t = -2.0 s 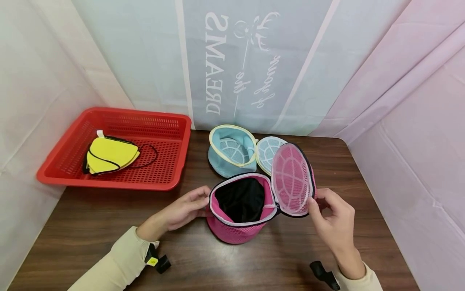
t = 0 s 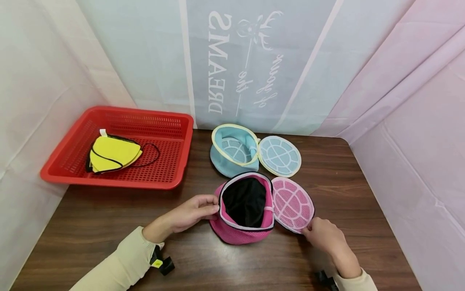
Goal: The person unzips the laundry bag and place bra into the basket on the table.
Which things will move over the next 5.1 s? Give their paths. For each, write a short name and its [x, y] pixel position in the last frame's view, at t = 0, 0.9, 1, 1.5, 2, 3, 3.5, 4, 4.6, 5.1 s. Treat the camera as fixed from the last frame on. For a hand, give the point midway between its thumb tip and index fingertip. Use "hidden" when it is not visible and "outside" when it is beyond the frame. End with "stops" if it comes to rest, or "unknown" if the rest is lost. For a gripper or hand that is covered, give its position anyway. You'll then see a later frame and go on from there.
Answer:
left hand: [222, 213] [224, 213] [225, 213] [220, 205] [242, 191] [258, 187] [251, 187] [250, 193] [245, 196] [245, 196]
right hand: [313, 237] [315, 238] [314, 236] [287, 231] [275, 235] [274, 240] stops

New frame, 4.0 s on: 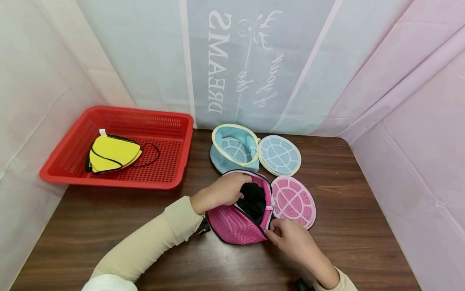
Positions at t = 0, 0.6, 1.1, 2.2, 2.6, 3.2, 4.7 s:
black padded bra: [252, 200] [252, 203] [252, 202] [251, 204] [252, 201] [257, 192] hidden
left hand: [250, 193] [245, 196] [246, 196] [250, 197] [252, 190] [253, 175] unknown

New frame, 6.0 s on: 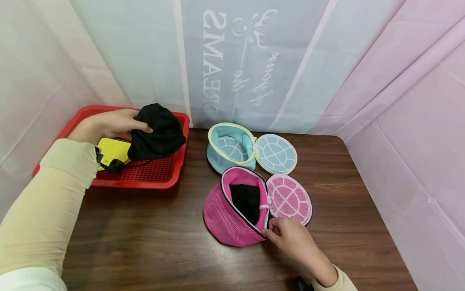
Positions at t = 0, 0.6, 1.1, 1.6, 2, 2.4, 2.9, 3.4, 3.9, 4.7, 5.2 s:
black padded bra: [157, 133] [149, 147] [152, 159] [151, 158] stops
left hand: [154, 126] [143, 140] [150, 150] [150, 148] [150, 148] [151, 143] [158, 124] [194, 131] [233, 156] [253, 189] [246, 195]

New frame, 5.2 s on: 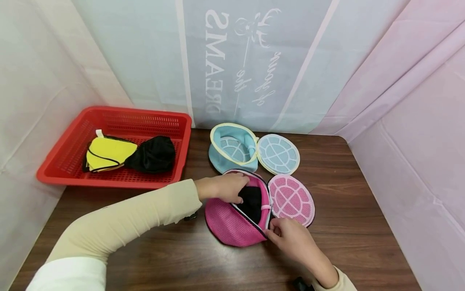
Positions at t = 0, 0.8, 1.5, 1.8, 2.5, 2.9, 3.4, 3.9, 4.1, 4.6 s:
folded black bra: [250, 203] [250, 204] [250, 206] [250, 206] [249, 205] [249, 204] [249, 203] [250, 199] [253, 198] [254, 192]
left hand: [249, 195] [246, 202] [247, 207] [250, 205] [250, 201] [246, 207] [246, 205] [249, 200] [251, 196] [255, 186]

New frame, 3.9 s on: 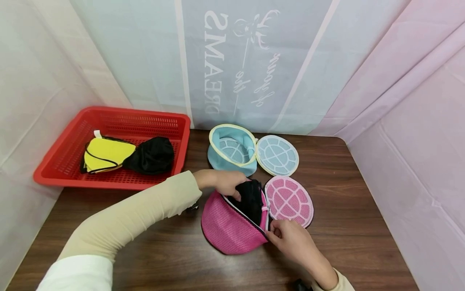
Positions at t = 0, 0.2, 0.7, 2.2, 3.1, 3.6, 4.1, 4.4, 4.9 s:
folded black bra: [249, 200] [251, 199] [253, 194] [244, 177] [188, 150] [157, 146] [148, 149] [151, 151] [152, 152]
left hand: [248, 201] [250, 197] [254, 188] [243, 167] [189, 140] [156, 135] [141, 136] [146, 136] [150, 141]

